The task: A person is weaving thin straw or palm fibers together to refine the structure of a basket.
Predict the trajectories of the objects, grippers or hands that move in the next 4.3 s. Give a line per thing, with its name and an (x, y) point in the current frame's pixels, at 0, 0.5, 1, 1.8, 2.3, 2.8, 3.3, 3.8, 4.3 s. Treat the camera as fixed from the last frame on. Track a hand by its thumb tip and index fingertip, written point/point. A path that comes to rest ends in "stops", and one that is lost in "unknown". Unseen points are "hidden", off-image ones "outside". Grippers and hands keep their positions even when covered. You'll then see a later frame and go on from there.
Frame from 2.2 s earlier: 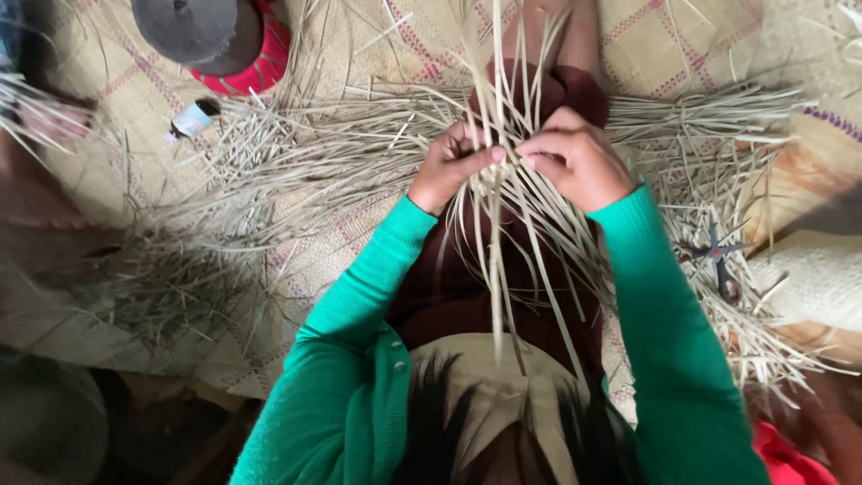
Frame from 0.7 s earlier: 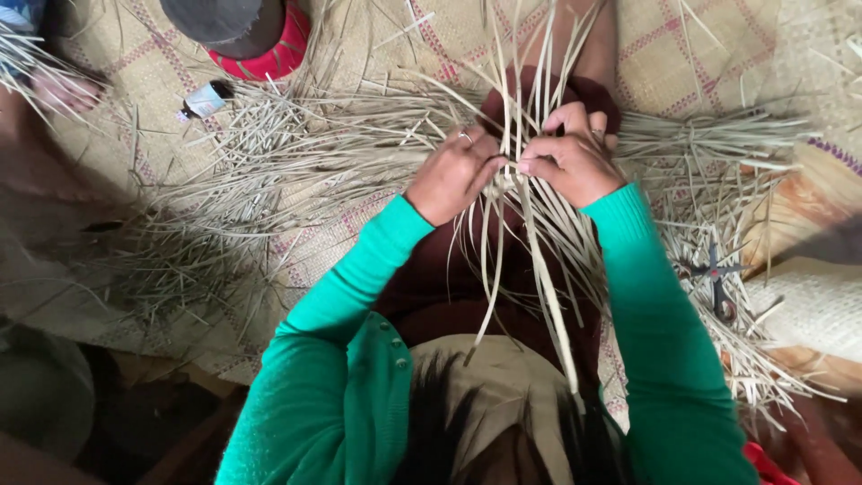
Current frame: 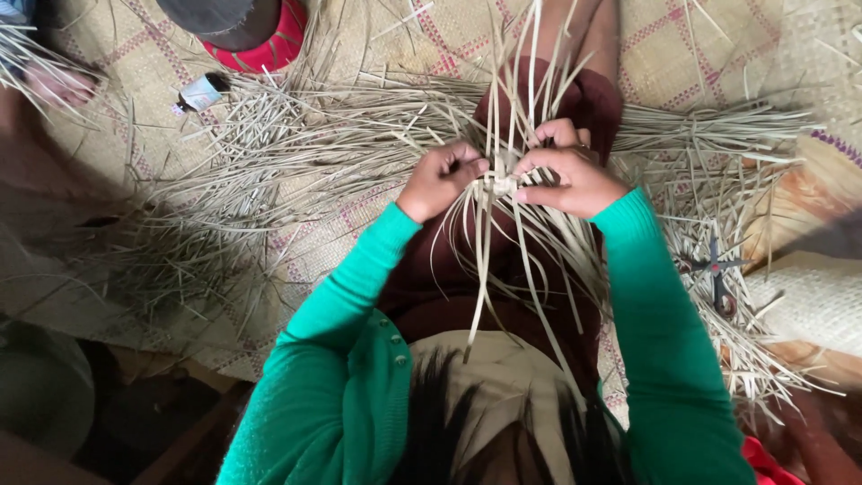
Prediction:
left hand: (485, 166)/(481, 168) (484, 168)/(488, 171) (491, 174)/(495, 174) (495, 165)/(498, 169) (493, 165)/(495, 169) (492, 170)/(491, 168) (491, 173)/(493, 175) (496, 179)/(497, 182) (502, 173)/(502, 177)
right hand: (516, 197)/(523, 176) (508, 198)/(513, 142) (518, 162)/(519, 158) (504, 170)/(501, 171) (504, 176)/(501, 172) (508, 164)/(503, 173) (494, 183)/(493, 184) (532, 177)/(511, 175) (541, 173)/(539, 182)

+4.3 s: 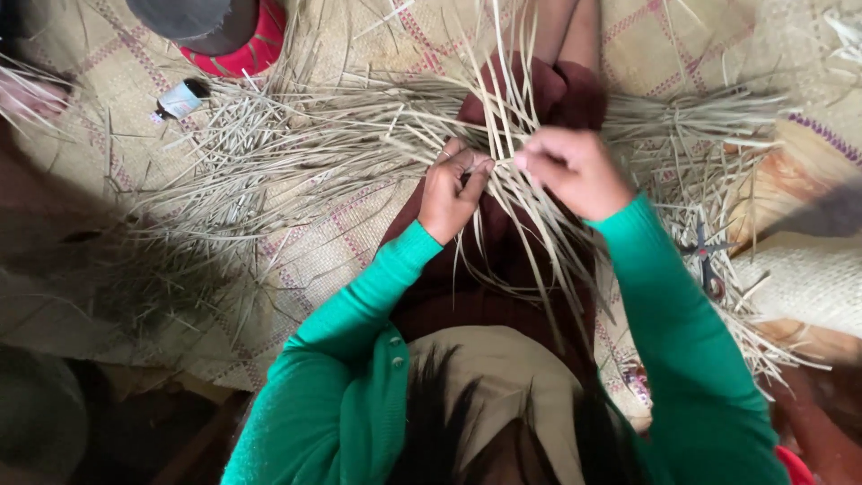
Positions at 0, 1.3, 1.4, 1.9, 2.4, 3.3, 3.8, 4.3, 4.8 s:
left hand: (489, 164)/(490, 169) (491, 173)/(494, 173) (488, 171)/(492, 172) (499, 166)/(496, 170) (507, 181)/(503, 175) (504, 172)/(506, 175) (506, 172)/(502, 179) (495, 160)/(497, 170) (505, 172)/(496, 180)
right hand: (528, 163)/(527, 172) (494, 207)/(500, 207) (486, 211)/(494, 209) (504, 188)/(520, 188) (523, 162)/(515, 158) (515, 162)/(510, 151) (513, 160)/(512, 157) (504, 185)/(502, 180) (524, 188)/(525, 184)

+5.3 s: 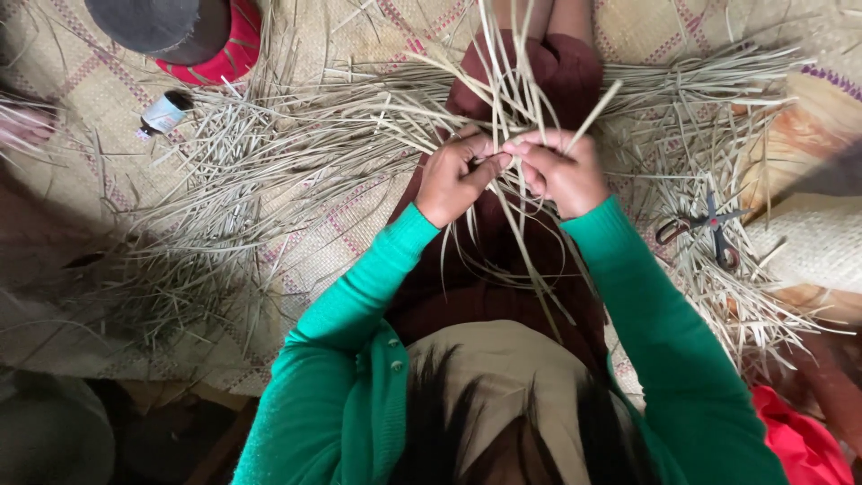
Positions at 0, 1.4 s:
right hand: (524, 147)/(516, 145) (530, 125)/(522, 123)

